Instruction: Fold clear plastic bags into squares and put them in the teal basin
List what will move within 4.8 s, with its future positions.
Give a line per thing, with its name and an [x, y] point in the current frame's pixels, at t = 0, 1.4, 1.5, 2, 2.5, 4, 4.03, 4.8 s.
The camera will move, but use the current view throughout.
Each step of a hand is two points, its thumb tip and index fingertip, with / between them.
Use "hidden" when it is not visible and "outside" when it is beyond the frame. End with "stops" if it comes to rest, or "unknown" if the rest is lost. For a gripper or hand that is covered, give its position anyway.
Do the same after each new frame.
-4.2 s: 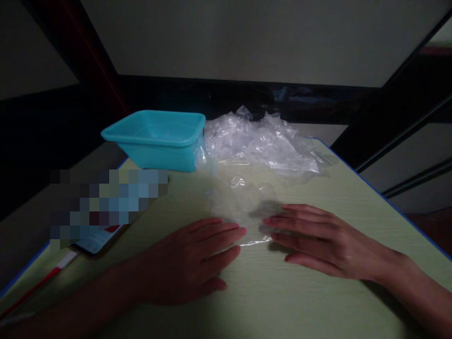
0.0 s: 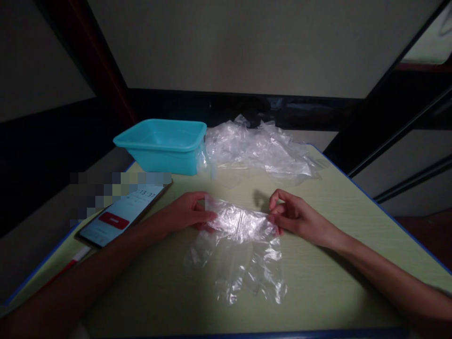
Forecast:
clear plastic bag: [240, 247] [237, 256] [237, 256] [236, 248] [236, 246] [241, 244] [241, 244] [236, 242]
left hand: [220, 218]/[216, 211] [224, 212]/[222, 195] [224, 211]/[221, 194] [214, 206]/[211, 188] [209, 201]/[210, 185] [236, 243]/[240, 211] [236, 242]/[240, 211] [210, 227]/[228, 201]
right hand: [264, 220]/[273, 212] [259, 235]/[246, 229] [259, 243]/[242, 232] [258, 239]/[243, 226] [258, 240]/[243, 227] unknown

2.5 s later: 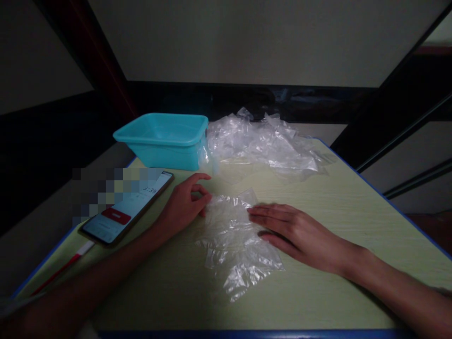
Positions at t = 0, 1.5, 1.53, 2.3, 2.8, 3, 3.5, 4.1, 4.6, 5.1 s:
clear plastic bag: [238, 242] [243, 241] [243, 241] [239, 239] [235, 244] [235, 244] [232, 242] [241, 230] [242, 225] [244, 223]
left hand: [211, 197]/[211, 181] [238, 239]/[242, 207] [239, 238]/[243, 207] [211, 224]/[229, 197] [213, 222]/[226, 204] [213, 222]/[226, 204] [214, 224]/[226, 208] [216, 222]/[227, 210] [213, 216]/[220, 207] [212, 215]/[219, 204]

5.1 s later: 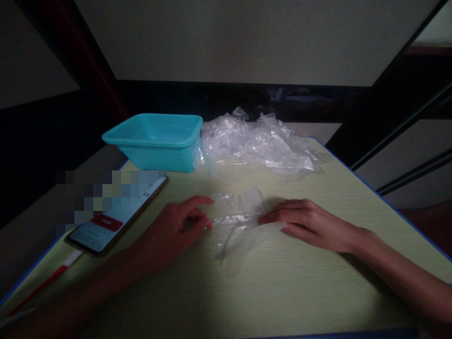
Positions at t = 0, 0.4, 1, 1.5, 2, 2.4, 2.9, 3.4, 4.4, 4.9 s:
clear plastic bag: [242, 226] [239, 212] [238, 203] [238, 204] [238, 205] [240, 205] stops
left hand: [208, 218]/[216, 207] [206, 214]/[213, 204] [209, 218]/[206, 190] [212, 218]/[207, 190] [212, 218]/[209, 192] [213, 192]/[214, 192] [218, 191]/[219, 193] [218, 191]/[218, 196] [214, 198]/[215, 200] [215, 200]/[216, 201]
right hand: [277, 229]/[262, 230] [264, 207]/[275, 220] [252, 195]/[266, 204] [256, 195]/[260, 184] [262, 196]/[260, 183] [262, 197]/[257, 184] [262, 194]/[258, 184] stops

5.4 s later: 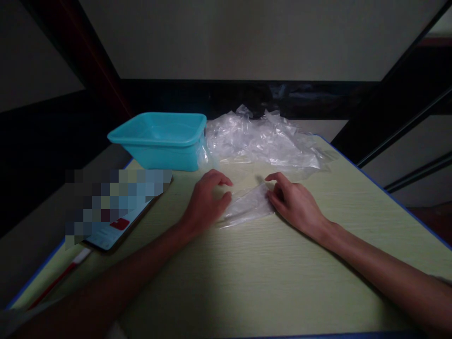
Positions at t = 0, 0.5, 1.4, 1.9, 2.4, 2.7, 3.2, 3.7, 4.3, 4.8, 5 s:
left hand: [226, 194]/[231, 190] [250, 221]/[261, 207] [253, 223]/[259, 204] [254, 235]/[260, 204] [250, 253]/[260, 213] [247, 261]/[258, 218] [256, 263]/[259, 214] [254, 253]/[250, 210] [252, 249]/[248, 210] [224, 193]/[226, 189] [232, 206]/[240, 201]
right hand: [271, 193]/[265, 181] [278, 191]/[266, 182] [269, 200]/[256, 179] [259, 224]/[251, 187] [259, 226]/[250, 190] [258, 227]/[247, 195] [258, 228]/[247, 197] [258, 228]/[247, 195] [258, 227]/[247, 195] [257, 227]/[249, 191] [257, 228]/[249, 193]

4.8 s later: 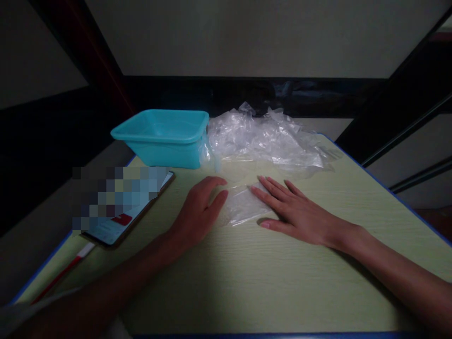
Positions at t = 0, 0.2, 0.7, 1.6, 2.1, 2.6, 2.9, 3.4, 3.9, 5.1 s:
clear plastic bag: [249, 204] [250, 205] [252, 198] [253, 196] [258, 199] [259, 206] [258, 206] [257, 206] [257, 204] [257, 202]
left hand: [225, 190]/[228, 186] [234, 204]/[242, 199] [238, 217]/[251, 210] [238, 215]/[249, 205] [235, 206]/[239, 207] [236, 203]/[233, 198] [229, 200]/[229, 188] [237, 214]/[244, 208] [233, 210]/[242, 204] [241, 223]/[246, 213]
right hand: [258, 225]/[251, 189] [259, 226]/[251, 191] [270, 208]/[259, 202] [275, 196]/[268, 198] [282, 190]/[282, 192] [271, 189]/[278, 191] [268, 189]/[278, 193] [272, 214]/[269, 214] [262, 226]/[268, 230] [260, 233]/[251, 217]

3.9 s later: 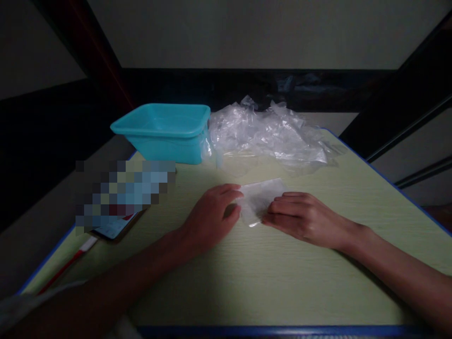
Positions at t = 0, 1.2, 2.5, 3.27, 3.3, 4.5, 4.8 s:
left hand: [235, 205]/[244, 199] [243, 218]/[249, 208] [241, 199]/[247, 205] [247, 211]/[249, 216] [247, 211]/[249, 216] [249, 220]/[249, 222] [249, 220]/[250, 219]
right hand: [265, 221]/[270, 226] [263, 228]/[254, 212] [264, 239]/[255, 221] [261, 236]/[253, 217] [262, 236]/[253, 216] [259, 242]/[245, 198] [259, 243]/[245, 198]

